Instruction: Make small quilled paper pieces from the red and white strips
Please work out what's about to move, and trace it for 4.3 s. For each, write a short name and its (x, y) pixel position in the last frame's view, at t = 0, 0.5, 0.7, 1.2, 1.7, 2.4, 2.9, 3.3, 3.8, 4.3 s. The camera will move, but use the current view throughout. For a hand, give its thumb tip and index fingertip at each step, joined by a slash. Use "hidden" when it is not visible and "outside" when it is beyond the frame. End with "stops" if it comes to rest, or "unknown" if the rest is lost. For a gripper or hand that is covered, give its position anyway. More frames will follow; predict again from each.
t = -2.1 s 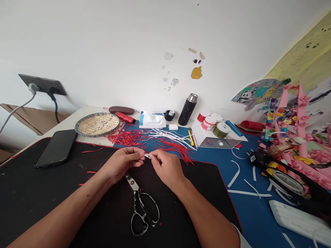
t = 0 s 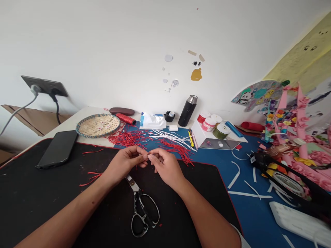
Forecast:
thin red strip: hidden hidden hidden hidden hidden hidden hidden hidden (172, 148) (163, 151)
left hand: (151, 156)/(147, 156) (152, 158)/(148, 157) (151, 156)/(148, 157) (152, 157)/(147, 157) (152, 157)/(148, 158) (151, 156)/(147, 159) (149, 152)/(145, 156) (149, 151)/(145, 156) (149, 151)/(146, 157) (147, 149)/(144, 153)
right hand: (149, 156)/(148, 156) (149, 157)/(148, 162) (149, 156)/(148, 162) (149, 156)/(148, 162) (149, 157)/(148, 163) (148, 157)/(148, 164) (167, 146)/(165, 149) (176, 147)/(175, 149) (176, 148)/(175, 151) (164, 145)/(165, 147)

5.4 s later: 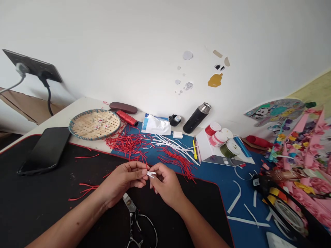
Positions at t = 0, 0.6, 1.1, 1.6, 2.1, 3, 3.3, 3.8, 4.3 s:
small white craft piece with pink strip: (151, 174) (150, 174) (149, 172) (149, 170) (147, 171) (150, 169) (148, 167) (150, 170) (155, 180)
thin red strip: (148, 169) (148, 169) (151, 186) (144, 179) (146, 169) (140, 169) (141, 176) (146, 172) (152, 176)
left hand: (150, 171)/(149, 169) (149, 170)/(146, 169) (150, 170)/(144, 168) (150, 168)/(143, 169) (151, 174)/(147, 176) (146, 167)/(144, 168) (143, 164)/(142, 165) (147, 169)/(146, 171) (154, 180)/(150, 180)
right hand: (148, 175)/(149, 175) (145, 177)/(147, 179) (147, 173)/(147, 178) (140, 186)/(144, 191) (147, 174)/(149, 179) (138, 171)/(143, 175) (137, 185)/(140, 189) (147, 179)/(147, 185) (155, 164)/(156, 169)

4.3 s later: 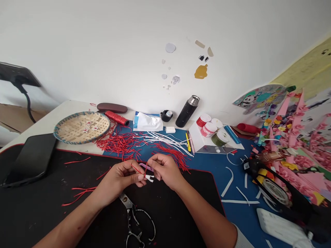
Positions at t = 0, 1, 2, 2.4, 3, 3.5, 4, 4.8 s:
small white craft piece with pink strip: (148, 175) (141, 163) (136, 164) (137, 166) (141, 170) (143, 170) (139, 167) (139, 167)
thin red strip: (145, 172) (138, 168) (134, 172) (139, 172) (140, 164) stops
left hand: (146, 175)/(143, 176) (141, 160)/(137, 162) (137, 161)/(131, 161) (140, 164)/(135, 164) (144, 168)/(138, 168) (145, 167)/(141, 169) (142, 167)/(141, 170) (143, 167)/(144, 163)
right hand: (147, 160)/(149, 165) (137, 176)/(139, 181) (138, 171)/(133, 165) (140, 170)/(134, 171) (141, 164)/(137, 166) (139, 163)/(142, 158) (139, 167)/(136, 163) (139, 166)/(139, 166)

